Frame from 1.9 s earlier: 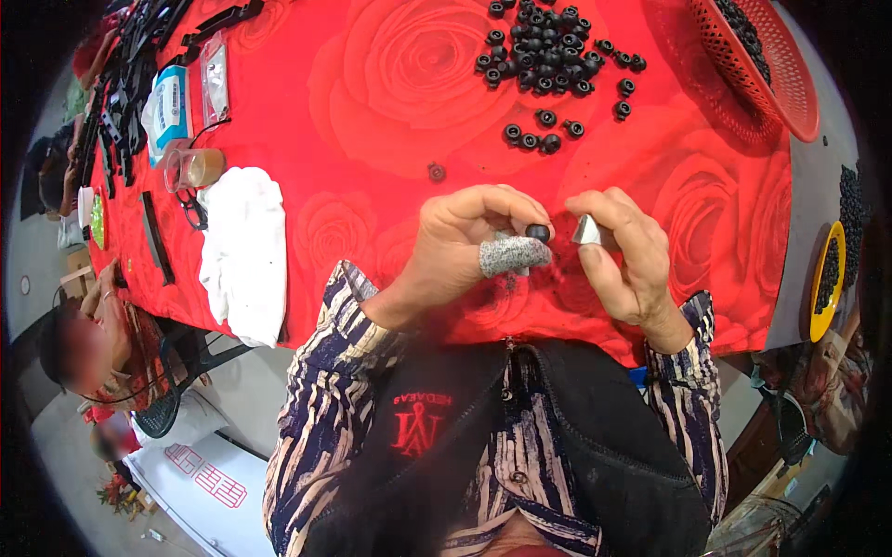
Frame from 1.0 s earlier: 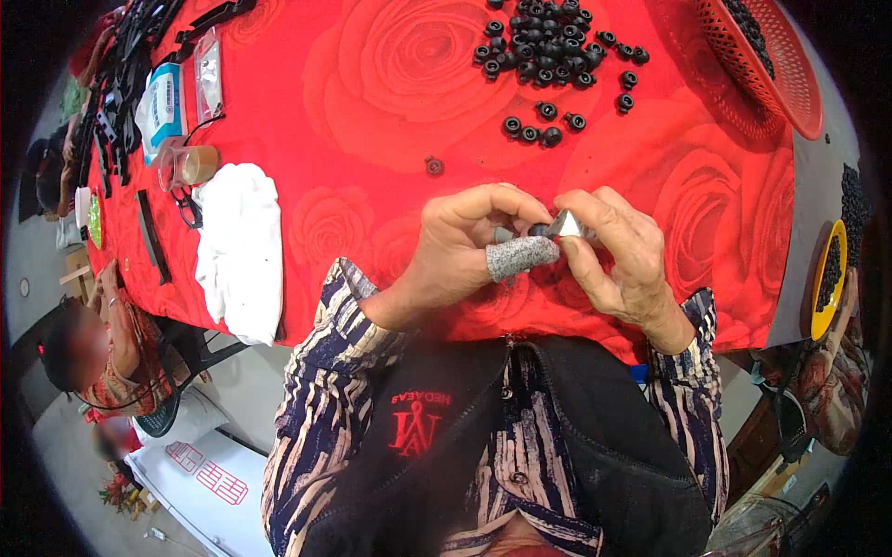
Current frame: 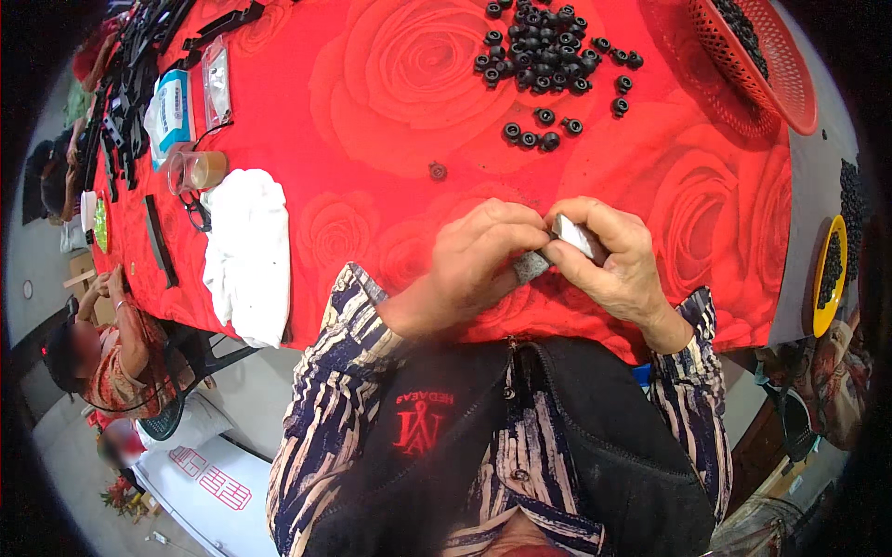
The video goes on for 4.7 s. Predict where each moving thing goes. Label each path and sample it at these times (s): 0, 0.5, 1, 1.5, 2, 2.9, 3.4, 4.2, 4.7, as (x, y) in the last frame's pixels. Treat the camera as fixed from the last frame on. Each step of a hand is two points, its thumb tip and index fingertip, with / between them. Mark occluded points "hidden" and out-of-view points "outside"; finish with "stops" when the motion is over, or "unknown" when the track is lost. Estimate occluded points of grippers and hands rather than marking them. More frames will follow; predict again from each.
pointed metal trimming blade: (574, 237) (589, 238) (578, 277) (585, 286) (588, 303) (593, 291) (586, 223) (575, 225) (574, 225)
left hand: (549, 255)/(547, 235) (543, 255)/(544, 234) (548, 256)/(556, 271) (548, 241)/(560, 251) (544, 250)/(560, 248) (544, 241)/(562, 237) (537, 241)/(547, 231) (540, 246)/(553, 222) (542, 245)/(553, 222)
right hand: (548, 253)/(551, 223) (555, 246)/(562, 222) (565, 282)/(559, 247) (559, 272)/(553, 231) (557, 267)/(566, 245) (553, 267)/(560, 234) (585, 235)/(580, 205) (575, 236)/(573, 209) (573, 237)/(571, 210)

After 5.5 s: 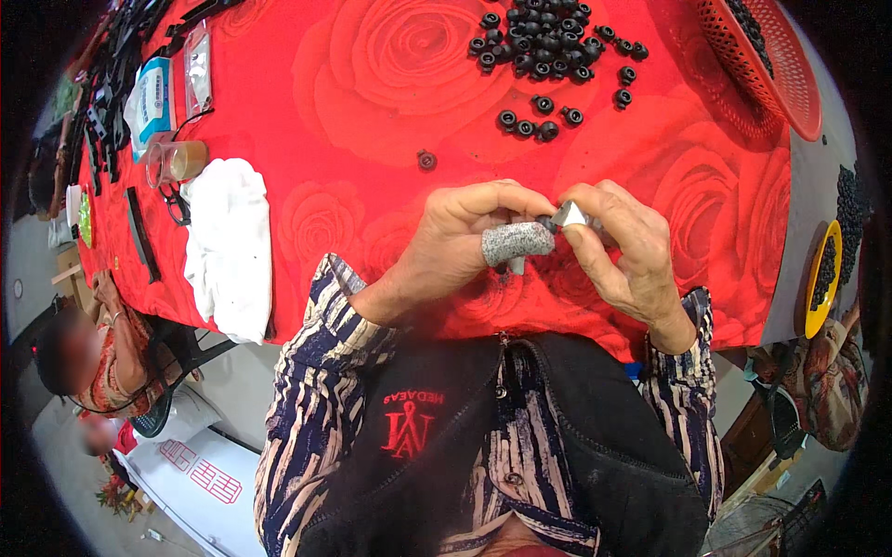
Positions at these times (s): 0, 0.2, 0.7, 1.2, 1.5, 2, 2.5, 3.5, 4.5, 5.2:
pointed metal trimming blade: (573, 216) (571, 215) (571, 216) (574, 213) (574, 211) (571, 214) (572, 213) (572, 212) (580, 278) (598, 217)
right hand: (573, 229)/(573, 203) (571, 227)/(571, 201) (571, 229)/(571, 203) (573, 225)/(570, 207) (573, 221)/(572, 199) (570, 227)/(570, 201) (572, 225)/(571, 203) (571, 223)/(571, 203) (550, 255)/(563, 221) (590, 230)/(587, 191)

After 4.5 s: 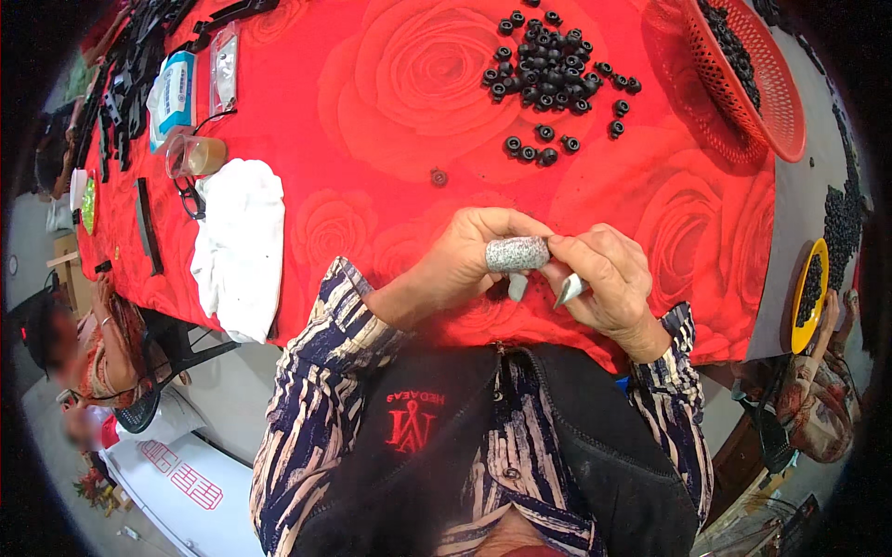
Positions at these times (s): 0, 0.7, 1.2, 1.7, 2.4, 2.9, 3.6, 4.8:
black plastic bead: hidden (544, 241) (544, 237) (543, 236) (539, 237) (543, 249) (548, 266) (542, 240)
pointed metal trimming blade: (570, 288) (588, 235) (569, 229) (567, 231) (590, 216) (565, 277) (573, 335) (555, 259)
left hand: (534, 243)/(549, 235) (540, 262)/(552, 233) (541, 258)/(550, 226) (540, 254)/(551, 228) (533, 240)/(545, 228) (538, 247)/(556, 253) (535, 257)/(554, 261) (501, 177)/(510, 149)
right hand: (544, 269)/(557, 236) (580, 246)/(579, 211) (566, 240)/(571, 210) (566, 243)/(569, 220) (582, 232)/(584, 206) (554, 270)/(555, 234) (553, 279)/(561, 273) (539, 242)/(548, 227)

